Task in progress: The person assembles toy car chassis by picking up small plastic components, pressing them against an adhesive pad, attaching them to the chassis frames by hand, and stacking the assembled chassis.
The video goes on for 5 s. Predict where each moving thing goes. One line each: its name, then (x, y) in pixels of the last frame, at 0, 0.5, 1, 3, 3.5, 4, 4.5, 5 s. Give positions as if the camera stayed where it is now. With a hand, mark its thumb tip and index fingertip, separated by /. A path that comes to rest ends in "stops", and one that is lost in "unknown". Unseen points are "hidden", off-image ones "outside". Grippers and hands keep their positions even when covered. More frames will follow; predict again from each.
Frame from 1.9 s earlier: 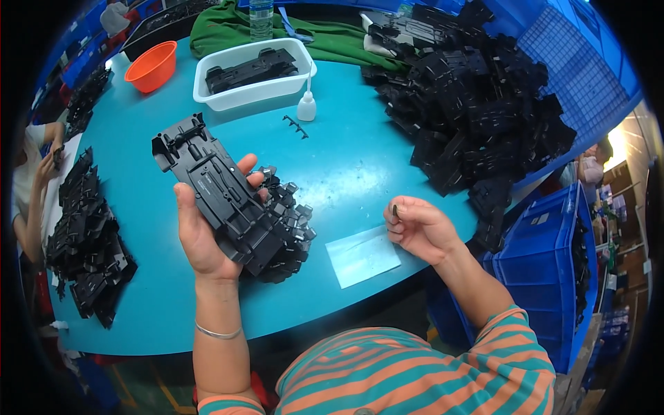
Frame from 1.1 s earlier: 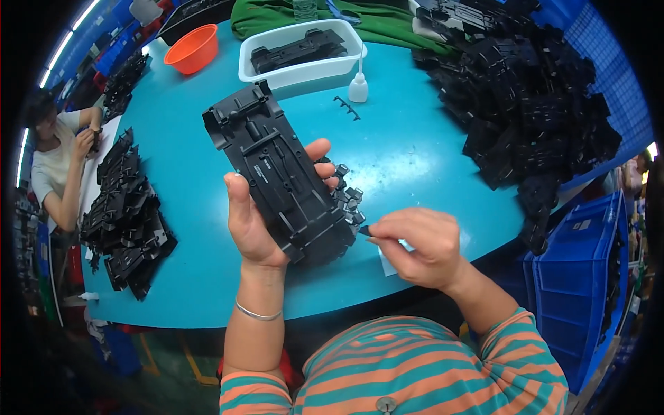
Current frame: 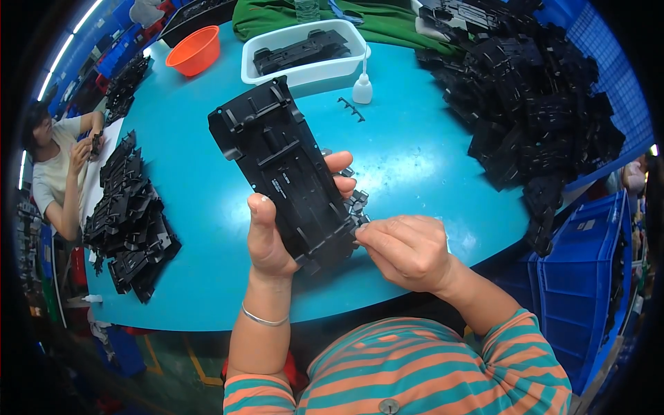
black toy car chassis: hidden hidden hidden hidden hidden (549, 103) (363, 59) (239, 197)
left hand: (246, 202)/(324, 150) (255, 209)/(326, 150) (266, 170)/(312, 139) unknown
right hand: (372, 238)/(366, 233) (377, 235)/(370, 225) (476, 198)/(476, 188) (451, 225)/(453, 207) (432, 236)/(429, 216) (433, 239)/(434, 219) (478, 232)/(483, 218) (353, 192)/(348, 184)

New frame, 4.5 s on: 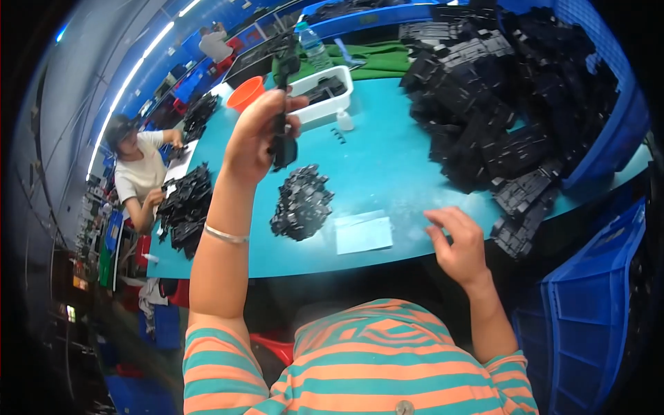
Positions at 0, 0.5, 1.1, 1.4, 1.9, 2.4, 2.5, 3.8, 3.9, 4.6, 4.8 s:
black toy car chassis: (283, 109) (245, 188) (280, 162) (285, 157) (273, 168) (259, 267) (253, 278) (264, 311) (264, 307) (256, 314) (245, 264)
small black plastic clip: hidden hidden (348, 195) (379, 202) (382, 223) hidden hidden (389, 213) (389, 217) (382, 215) (380, 214)
left hand: (282, 93)/(296, 83) (215, 191)/(260, 163) (262, 164)/(277, 150) (260, 162)/(287, 144) (251, 174)/(272, 147) (215, 261)/(264, 248) (224, 270)/(257, 264) (205, 306)/(244, 339) (222, 334)/(247, 334) (240, 347)/(285, 304) (220, 266)/(264, 244)
right hand: (428, 228)/(427, 214) (336, 198)/(335, 192) (347, 189)/(348, 193) (379, 200)/(373, 201) (390, 220)/(385, 216) (389, 239)/(381, 236) (389, 237)/(382, 233) (391, 208)/(390, 212) (390, 213)/(390, 216) (389, 237)/(384, 231) (380, 210)/(383, 212)

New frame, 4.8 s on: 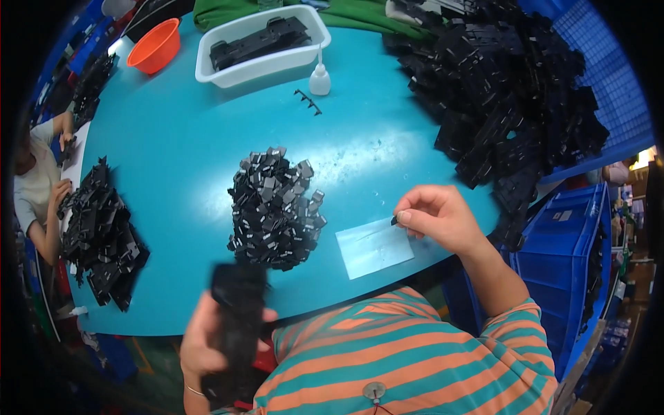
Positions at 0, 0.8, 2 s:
black toy car chassis: (234, 334) (245, 171) (275, 180)
small black plastic clip: (395, 220) (401, 201) (316, 251)
left hand: (217, 364)/(234, 283) (201, 153)/(253, 120) (243, 175)/(294, 145)
right hand: (397, 216)/(395, 216) (405, 199)/(401, 203) (332, 260)/(321, 253)

